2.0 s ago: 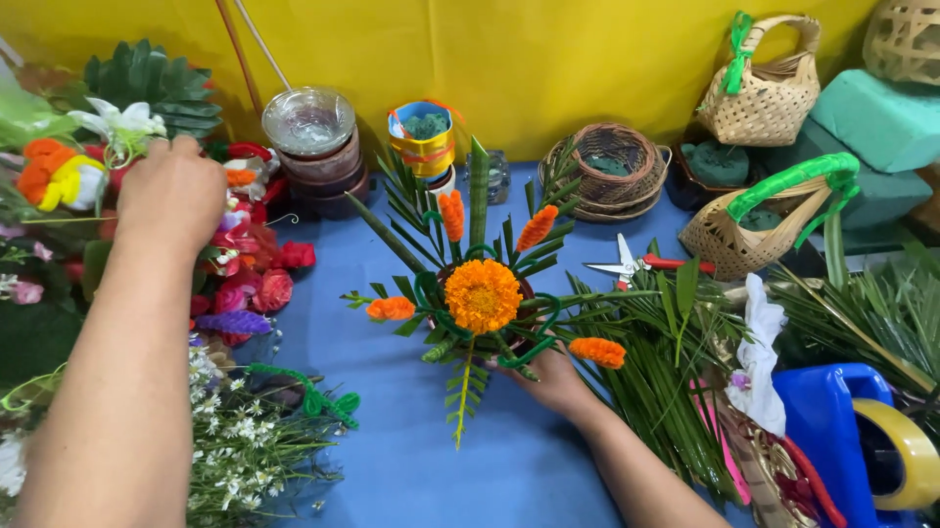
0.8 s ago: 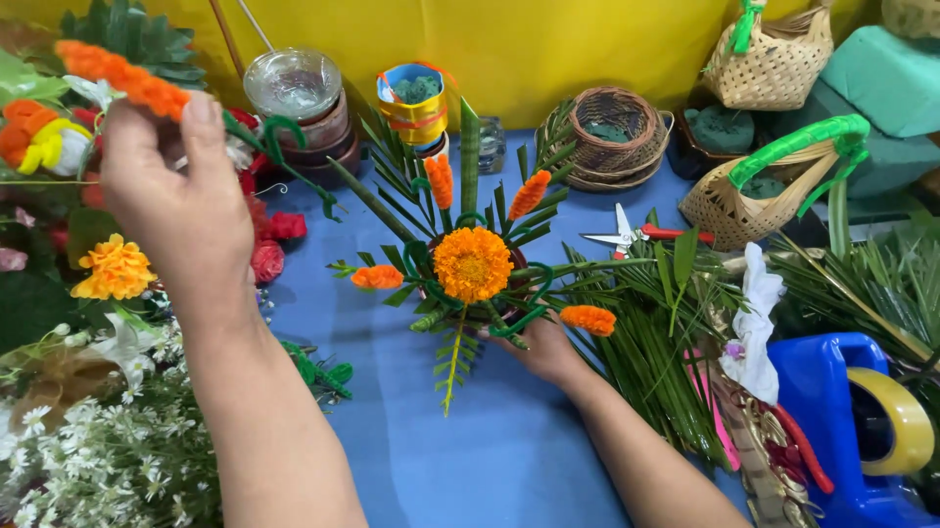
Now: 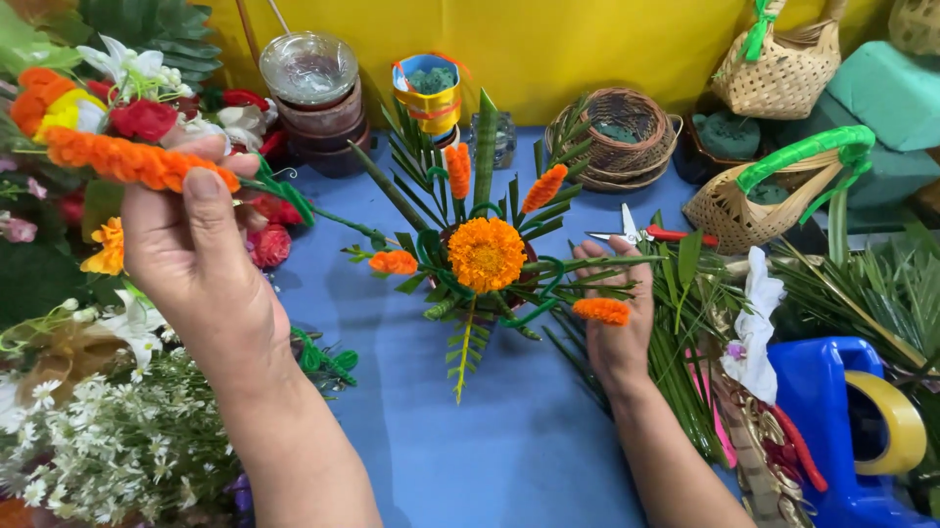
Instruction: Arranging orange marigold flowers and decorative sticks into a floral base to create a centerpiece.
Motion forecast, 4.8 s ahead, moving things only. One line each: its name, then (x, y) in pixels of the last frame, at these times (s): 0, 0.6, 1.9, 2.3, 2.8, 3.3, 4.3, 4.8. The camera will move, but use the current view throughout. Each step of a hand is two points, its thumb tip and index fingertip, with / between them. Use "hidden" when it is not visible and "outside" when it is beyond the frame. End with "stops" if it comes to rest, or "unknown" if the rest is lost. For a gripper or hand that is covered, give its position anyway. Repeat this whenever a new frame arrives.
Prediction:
orange pipe-cleaner flower stick: (169, 167) (184, 238) (162, 221) (230, 210) (345, 400) (568, 419) (522, 299) (615, 309)
left hand: (196, 172)/(206, 150) (180, 256)/(179, 202) (236, 200)/(219, 197) (333, 194)/(326, 198) (437, 309)/(421, 292) (537, 344)/(525, 332) (499, 261)/(523, 247) (503, 285)/(511, 249)
right hand: (607, 270)/(613, 244) (578, 287)/(607, 212) (682, 176)/(686, 138) (652, 183)/(647, 158) (616, 377)/(624, 308) (549, 355)/(531, 325) (565, 266)/(555, 236) (559, 296)/(575, 273)

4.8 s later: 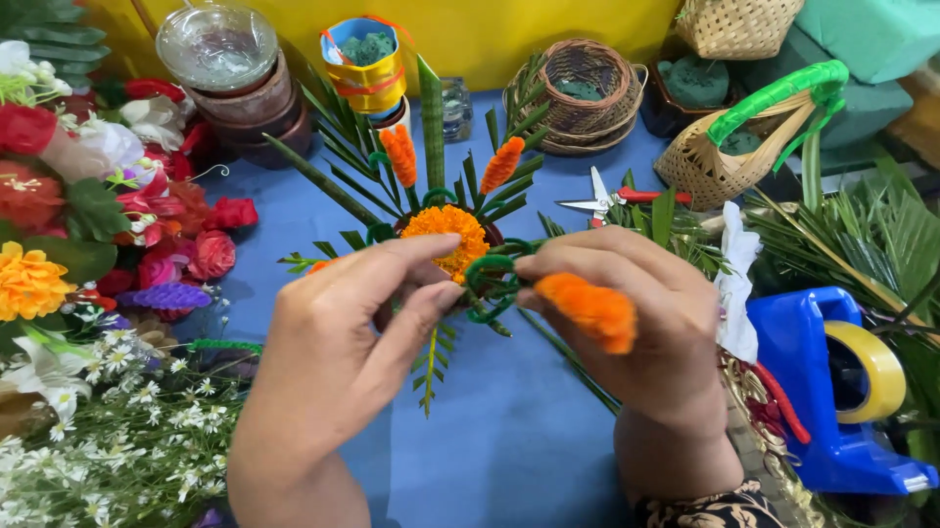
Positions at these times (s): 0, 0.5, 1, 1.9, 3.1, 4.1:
orange pipe-cleaner flower stick: (580, 305) (532, 353) (522, 358) (511, 389) (510, 394) (492, 398)
left hand: (451, 290)/(458, 247) (320, 235)/(318, 199) (319, 231)/(314, 197) (284, 212)/(300, 219) (377, 262)/(394, 226) (384, 265)/(386, 261)
right hand: (517, 295)/(532, 267) (488, 311)/(480, 316) (474, 318)/(473, 312) (483, 337)/(467, 330) (464, 350)/(462, 339) (455, 342)/(454, 342)

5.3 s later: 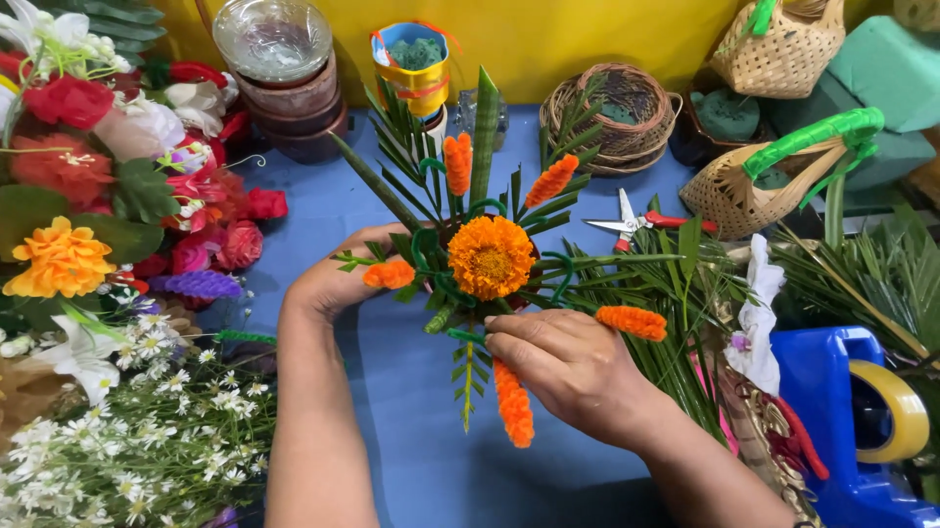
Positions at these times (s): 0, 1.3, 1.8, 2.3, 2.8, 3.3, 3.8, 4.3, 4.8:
orange pipe-cleaner flower stick: (511, 397) (501, 384) (512, 376) (553, 362) stops
orange pipe-cleaner flower stick: (632, 321) (632, 321) (632, 321) (632, 321) (640, 272) (625, 259) (630, 258) (639, 255) (634, 269)
left hand: (417, 271)/(419, 265) (414, 271)/(427, 263) (420, 267)/(432, 262) (413, 263)/(416, 261) (432, 278)/(444, 234) (436, 268)/(448, 234) (434, 259)/(446, 239) (437, 270)/(451, 246) (440, 264)/(454, 240)
right hand: (499, 351)/(493, 344) (496, 342)/(488, 333) (535, 404)/(521, 367) (618, 353)/(629, 266) (592, 283)/(596, 264) (570, 270)/(574, 260) (574, 259)/(574, 261) (575, 264)/(583, 261) (572, 283)/(574, 263)

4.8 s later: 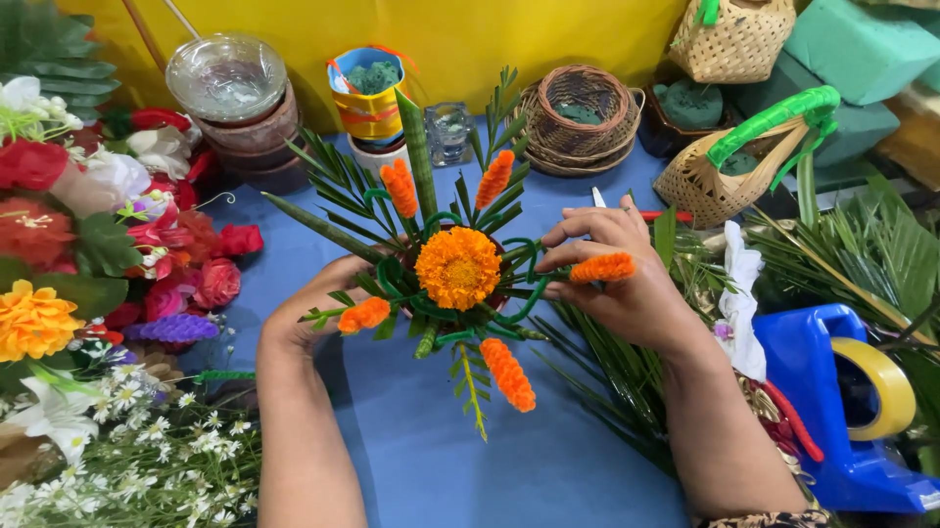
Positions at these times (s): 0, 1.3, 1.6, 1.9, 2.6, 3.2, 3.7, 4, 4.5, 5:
orange pipe-cleaner flower stick: (601, 268) (592, 237) (593, 240) (595, 249) (596, 258) (591, 256) (590, 253) (589, 250) (584, 258) (586, 258)
orange pipe-cleaner flower stick: (364, 314) (364, 314) (364, 314) (364, 314) (364, 314) (364, 314) (364, 314) (364, 314) (352, 286) (348, 293)
left hand: (409, 282)/(424, 255) (404, 264)/(421, 242) (408, 266)/(422, 247) (408, 267)/(426, 245) (413, 267)/(429, 251) (405, 278)/(412, 252) (274, 231)/(283, 198) (371, 317)/(349, 262) (340, 292)/(366, 275) (335, 299)/(365, 287)
right hand: (543, 288)/(542, 268) (543, 265)/(541, 258) (545, 263)/(539, 256) (544, 267)/(538, 261) (539, 273)/(545, 267) (536, 286)/(541, 244) (545, 271)/(553, 262) (545, 268)/(550, 261) (541, 277)/(548, 262) (547, 285)/(553, 251)

